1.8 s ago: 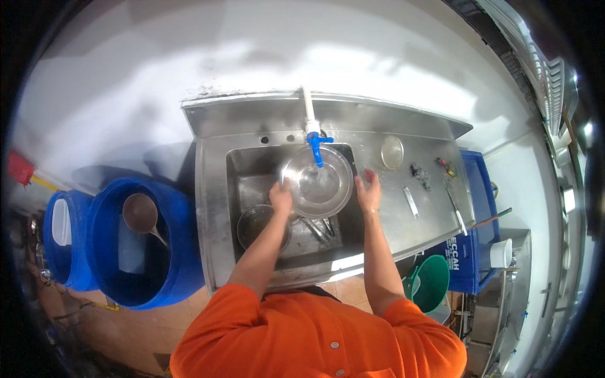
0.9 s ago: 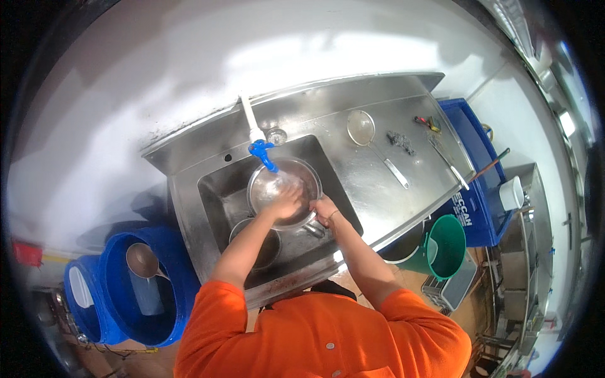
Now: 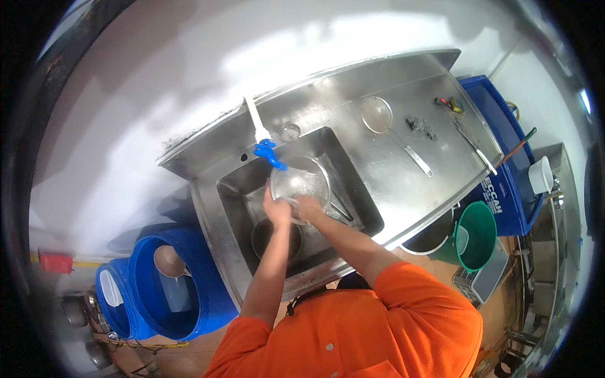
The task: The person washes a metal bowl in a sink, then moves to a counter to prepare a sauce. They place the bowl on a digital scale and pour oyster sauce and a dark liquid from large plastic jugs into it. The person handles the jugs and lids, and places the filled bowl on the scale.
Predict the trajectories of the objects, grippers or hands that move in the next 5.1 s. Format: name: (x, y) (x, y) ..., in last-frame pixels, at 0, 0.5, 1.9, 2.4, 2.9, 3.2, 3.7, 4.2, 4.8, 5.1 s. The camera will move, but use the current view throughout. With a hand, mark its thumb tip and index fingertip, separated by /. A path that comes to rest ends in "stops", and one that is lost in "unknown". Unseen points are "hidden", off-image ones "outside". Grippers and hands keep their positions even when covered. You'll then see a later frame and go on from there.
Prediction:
stainless steel bowl: (301, 187) (309, 190) (494, 291) outside outside outside outside outside hidden hidden
left hand: (278, 197)/(270, 178) (286, 199)/(282, 188) (279, 145)/(281, 143) (285, 182)/(285, 170) (357, 264)/(358, 254) (366, 312)/(367, 309) (300, 310)/(297, 301) (294, 314)/(291, 306) (296, 318)/(294, 311) (299, 317)/(297, 310)
right hand: (295, 204)/(296, 201) (293, 209)/(293, 207) (473, 313)/(496, 321) outside outside outside outside unknown

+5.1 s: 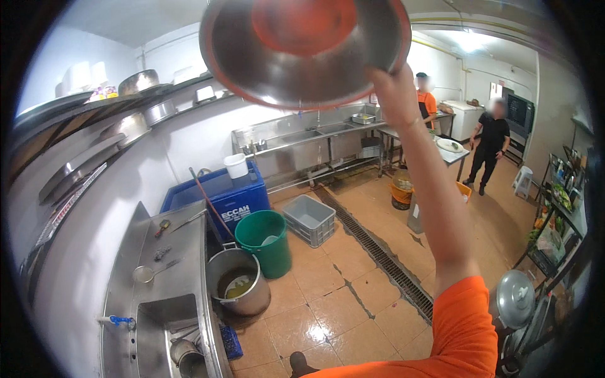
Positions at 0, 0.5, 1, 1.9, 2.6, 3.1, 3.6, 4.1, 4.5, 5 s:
stainless steel bowl: (304, 43) (278, 15) outside (393, 369) (394, 360) (395, 348) (403, 303) (412, 274) (399, 224) (399, 197)
left hand: (268, 369)/(266, 372) (268, 372)/(265, 374) (269, 365)/(266, 367) (280, 370)/(276, 369) (351, 372)/(367, 347) (354, 345)/(372, 324) (357, 282)/(381, 269) (380, 205)/(388, 197) (363, 189)/(364, 190) (356, 170)/(354, 171)
right hand: (368, 67)/(366, 55) (351, 19)/(345, 8) (363, 17)/(357, 6) (402, 368)/(412, 362) (407, 364)/(415, 358) (406, 346)/(415, 341) (411, 306)/(421, 305) (421, 276)/(430, 277) (406, 227)/(413, 229) (403, 199)/(408, 201)

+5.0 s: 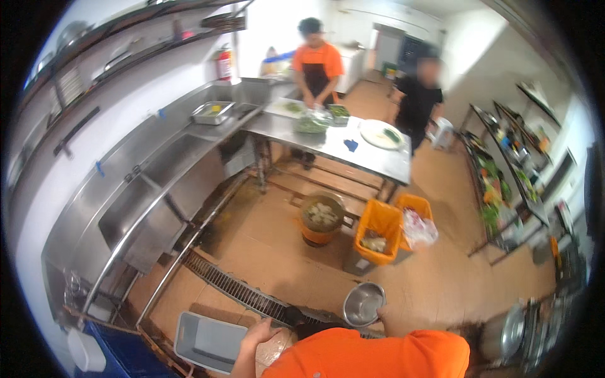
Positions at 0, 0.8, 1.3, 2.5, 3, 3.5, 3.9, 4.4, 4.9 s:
stainless steel bowl: (364, 304) (188, 190) (166, 178) (155, 173) (153, 169) (159, 176) (164, 170) (160, 177) (156, 175)
yellow sponge: hidden (209, 112) (209, 112) (188, 117) (153, 180) (151, 175) (150, 171) (145, 163) (157, 156)
left hand: (281, 329)/(270, 319) (177, 207)/(178, 209) (163, 189)/(163, 189) (148, 181)/(143, 182) (142, 175)/(136, 167) (144, 183)/(147, 183) (147, 176)/(152, 177) (147, 181)/(146, 179) (146, 185)/(142, 185)
right hand: (378, 313)/(384, 308) (202, 181)/(200, 180) (204, 115)/(205, 116) (194, 117)/(191, 115) (156, 187)/(155, 184) (147, 188)/(151, 192) (150, 176)/(152, 180) (153, 169)/(148, 169) (166, 164)/(167, 157)

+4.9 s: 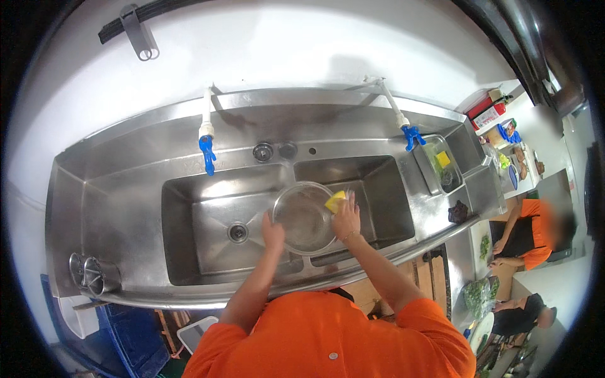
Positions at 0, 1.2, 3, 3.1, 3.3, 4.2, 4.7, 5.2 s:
stainless steel bowl: (307, 218) (306, 220) (264, 229) (257, 231) (231, 224) (225, 219) (227, 214) (222, 202)
yellow sponge: (336, 201) (317, 225) (443, 159) (443, 159) hidden hidden hidden hidden
left hand: (278, 220)/(271, 208) (275, 222)/(271, 207) (207, 153)/(202, 140) (209, 151)/(205, 139) (223, 136)/(215, 137) (225, 193)/(221, 187) (220, 179)/(226, 186) (220, 218)/(210, 209)
right hand: (335, 212)/(345, 198) (322, 225)/(321, 219) (283, 224)/(278, 222) (273, 221)/(268, 220) (236, 203)/(234, 205) (222, 204)/(224, 203) (226, 205)/(227, 207) (232, 191)/(234, 193)

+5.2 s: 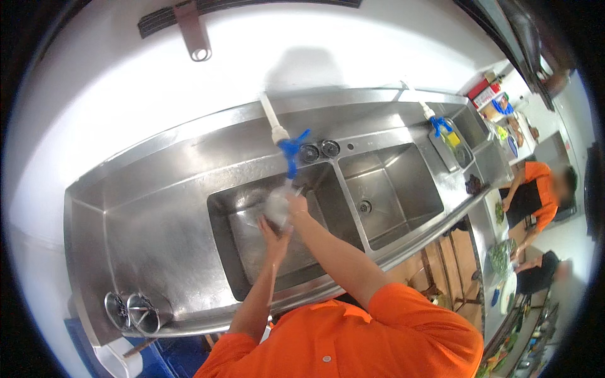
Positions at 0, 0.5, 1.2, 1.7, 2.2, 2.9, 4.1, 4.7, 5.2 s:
stainless steel bowl: (280, 208) (286, 216) (281, 209) (297, 204) (300, 215) (290, 230) (241, 219) (264, 218) (297, 209)
left hand: (283, 224)/(268, 216) (265, 230)/(262, 219) (254, 222)/(254, 219) (310, 238)/(309, 225) (303, 247)/(304, 242) (265, 228)/(265, 210) (237, 241)/(240, 221) (244, 233)/(236, 212) (302, 237)/(299, 227)
right hand: (288, 196)/(288, 198) (272, 187)/(269, 186) (304, 203)/(308, 196) (324, 215)/(327, 197) (324, 226)/(331, 210) (310, 236)/(309, 240) (282, 187)/(282, 195) (297, 220)/(295, 218) (321, 222)/(319, 214)

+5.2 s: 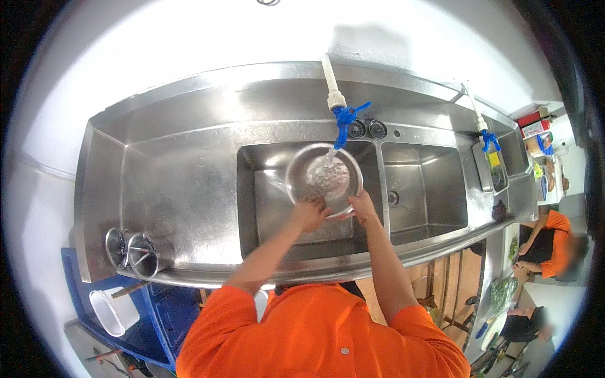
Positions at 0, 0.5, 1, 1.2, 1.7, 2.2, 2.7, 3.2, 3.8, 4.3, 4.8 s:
stainless steel bowl: (324, 180) (327, 204) (277, 182) (267, 173) (298, 191) (340, 187) (341, 189) (339, 192) (341, 187) (318, 171) (327, 181)
left hand: (323, 210)/(322, 199) (301, 188)/(304, 178) (271, 196)/(274, 169) (273, 204)/(276, 180) (303, 254)/(285, 239) (328, 364)/(328, 363) (330, 367)/(331, 365) (347, 363)/(347, 360) (355, 351)/(355, 349) (325, 276)/(318, 265) (299, 179)/(306, 164)
right hand: (347, 199)/(346, 191) (350, 214)/(348, 219) (315, 148)/(306, 153) (305, 162)/(300, 164) (324, 200)/(321, 201) (364, 201)/(361, 199) (362, 204)/(358, 201) (363, 204)/(358, 200) (367, 200)/(365, 197) (339, 185)/(334, 178) (349, 191)/(353, 175)

